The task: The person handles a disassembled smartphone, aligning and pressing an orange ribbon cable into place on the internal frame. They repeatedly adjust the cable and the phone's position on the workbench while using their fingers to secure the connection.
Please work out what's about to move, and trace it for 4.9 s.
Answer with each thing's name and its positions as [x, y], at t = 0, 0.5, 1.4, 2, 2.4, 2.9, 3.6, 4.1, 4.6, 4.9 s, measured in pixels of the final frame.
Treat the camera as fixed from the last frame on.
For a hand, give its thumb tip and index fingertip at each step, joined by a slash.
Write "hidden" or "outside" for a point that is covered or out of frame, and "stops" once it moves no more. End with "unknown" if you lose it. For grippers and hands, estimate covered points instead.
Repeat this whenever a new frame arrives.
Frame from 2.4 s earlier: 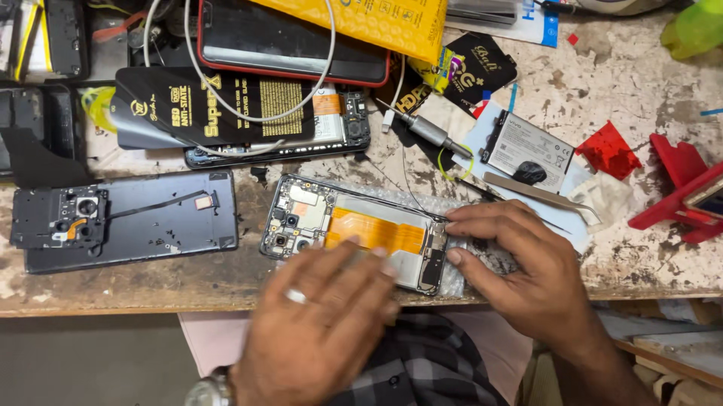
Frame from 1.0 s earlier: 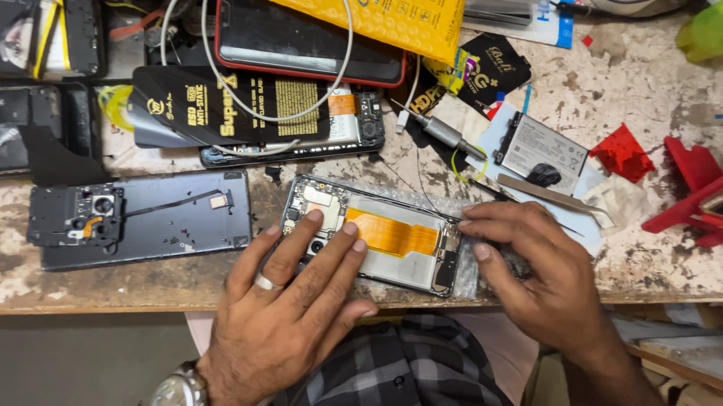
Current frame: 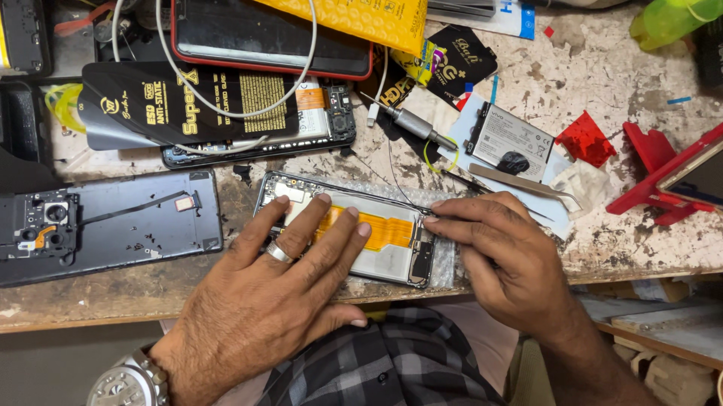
orange ribbon cable: [373, 229] [370, 225] [367, 227] [368, 222] [369, 221] [372, 228] [359, 233] [347, 230] [341, 233] [353, 234]
left hand: [365, 325]/[358, 232] [368, 326]/[366, 232] [374, 318]/[367, 239] [369, 309]/[369, 236] [372, 309]/[370, 234] [385, 328]/[364, 225] [314, 298]/[281, 256] [323, 312]/[296, 236] [322, 308]/[297, 235] [321, 305]/[296, 236]
right hand: [469, 243]/[434, 225] [466, 242]/[430, 223] [469, 244]/[433, 223] [429, 227]/[410, 207] [417, 215]/[420, 203] [460, 225]/[458, 216] [453, 236]/[457, 231] [390, 283]/[385, 269] [355, 233]/[336, 229] [367, 229]/[353, 232]

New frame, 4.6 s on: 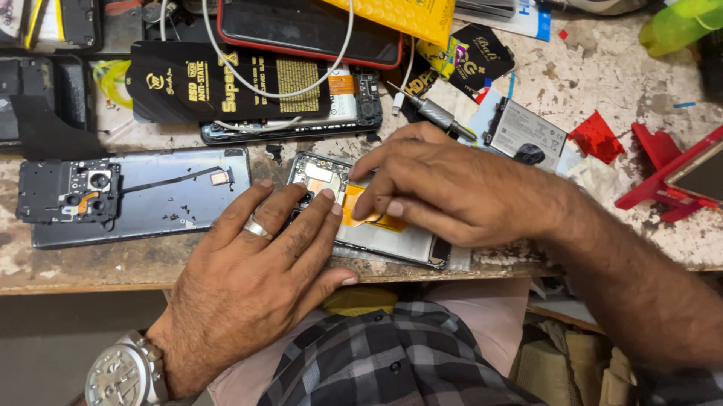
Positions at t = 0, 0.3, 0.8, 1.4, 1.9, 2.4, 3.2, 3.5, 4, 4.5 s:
orange ribbon cable: [373, 211] [384, 212] [384, 211] [388, 207] [379, 204] [372, 201] [367, 199] [366, 199] [368, 199] [391, 206]
left hand: [352, 281]/[331, 211] [351, 279]/[329, 212] [353, 277]/[342, 211] [356, 275]/[344, 207] [352, 277]/[347, 228] [354, 281]/[347, 230] [360, 282]/[360, 211] [361, 282]/[357, 214] stops
right hand: [387, 211]/[368, 207] [398, 208]/[383, 211] [408, 195]/[396, 198] [417, 184]/[412, 181] [434, 227]/[405, 212] [429, 245]/[414, 232] [417, 259]/[404, 234] [417, 256]/[403, 233] [420, 249]/[402, 229] [490, 199]/[483, 196]

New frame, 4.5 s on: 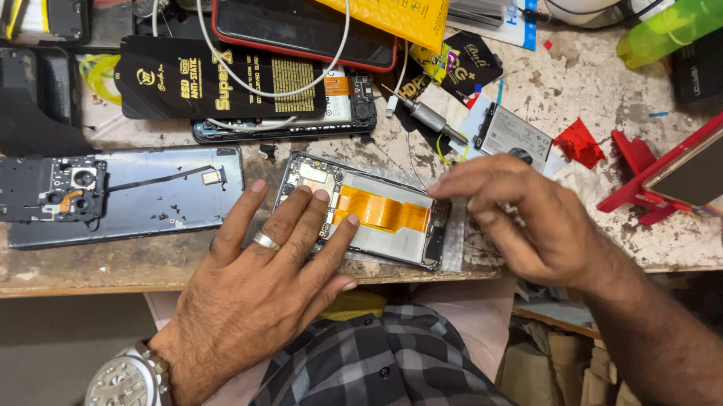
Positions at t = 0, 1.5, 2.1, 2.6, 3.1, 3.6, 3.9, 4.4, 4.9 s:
right hand: [480, 205]/[474, 202] [436, 170]/[431, 165] [486, 212]/[487, 207] [497, 218]/[482, 207] [505, 198]/[500, 179] [493, 231]/[491, 218] [409, 218]/[405, 200] [387, 236]/[398, 200] [399, 204]/[398, 190]

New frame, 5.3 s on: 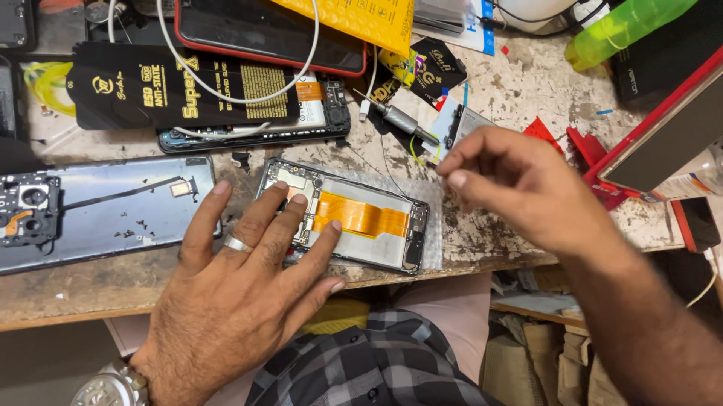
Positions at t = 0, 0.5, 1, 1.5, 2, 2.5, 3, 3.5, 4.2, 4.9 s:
orange ribbon cable: [361, 218] [359, 218] [366, 218] [367, 213] [364, 209] [361, 209] [361, 210] [362, 211] [364, 212] [347, 213]
left hand: [336, 288]/[326, 230] [339, 278]/[325, 228] [285, 256]/[307, 216] [313, 261]/[315, 231] [310, 265]/[313, 232] [312, 265]/[315, 232] [307, 264]/[313, 232] [304, 263]/[313, 231] [304, 265]/[312, 234] [311, 262]/[312, 225]
right hand: [453, 183]/[442, 172] [399, 273]/[411, 213] [409, 271]/[417, 216] [414, 246]/[411, 210] [377, 233]/[374, 192] [380, 230]/[379, 191] [379, 204]/[379, 186] [379, 199]/[376, 189] [389, 192]/[385, 173] [373, 238]/[365, 217]

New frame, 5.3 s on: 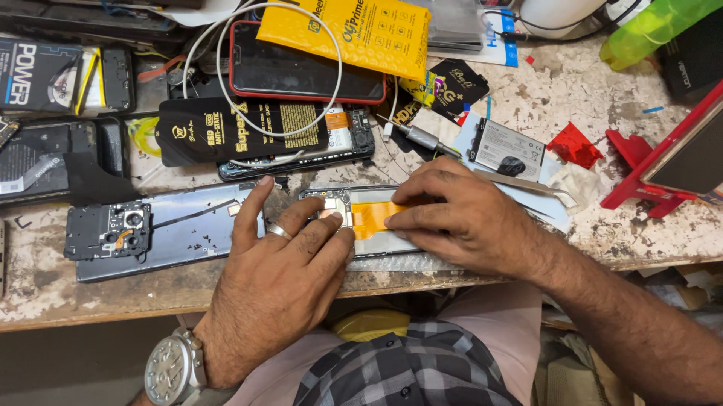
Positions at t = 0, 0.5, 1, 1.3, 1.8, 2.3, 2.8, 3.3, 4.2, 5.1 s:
left hand: [343, 263]/[344, 235] [357, 273]/[365, 230] [362, 274]/[362, 232] [366, 275]/[363, 231] [365, 276]/[365, 232] [366, 277]/[366, 234] [364, 274]/[365, 233] [364, 275]/[365, 234] [363, 277]/[363, 234] [400, 277]/[393, 217]
right hand: [405, 243]/[391, 224] [399, 238]/[391, 219] [434, 213]/[420, 196] [459, 213]/[432, 200] [430, 229]/[402, 214] [432, 231]/[388, 219] [430, 230]/[388, 219] [444, 239]/[405, 225] [441, 309]/[411, 224] [438, 309]/[408, 224]

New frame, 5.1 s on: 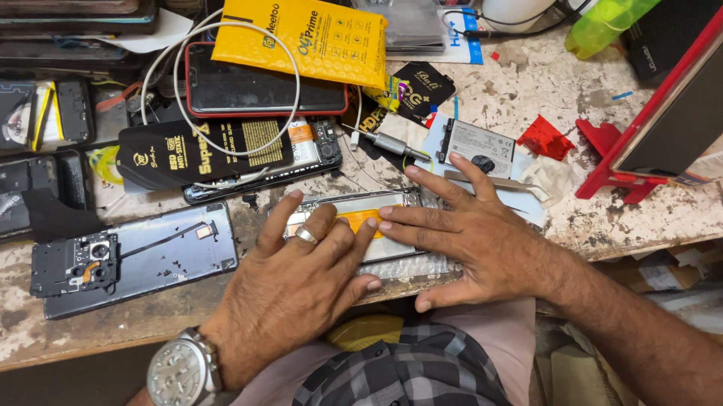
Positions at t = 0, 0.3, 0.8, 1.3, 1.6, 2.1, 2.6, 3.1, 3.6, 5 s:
gray phone battery: [479, 148] [479, 148] [479, 148] [479, 148] [479, 148] [481, 145] [486, 143] [492, 135] [525, 90] [423, 207]
left hand: [378, 283]/[367, 222] [379, 283]/[368, 223] [383, 287]/[369, 224] [389, 302]/[353, 228] [388, 299]/[350, 233] [386, 302]/[347, 232] [392, 307]/[355, 236] [392, 304]/[353, 231] [393, 303]/[357, 232] [390, 317]/[357, 231]
right hand: [420, 312]/[385, 227] [431, 275]/[396, 201] [415, 286]/[394, 213] [434, 281]/[418, 200] [494, 253]/[491, 200] [502, 151]/[511, 133] [479, 171]/[504, 127] [499, 132]/[500, 100] [553, 96]/[541, 69] [442, 249]/[432, 205]

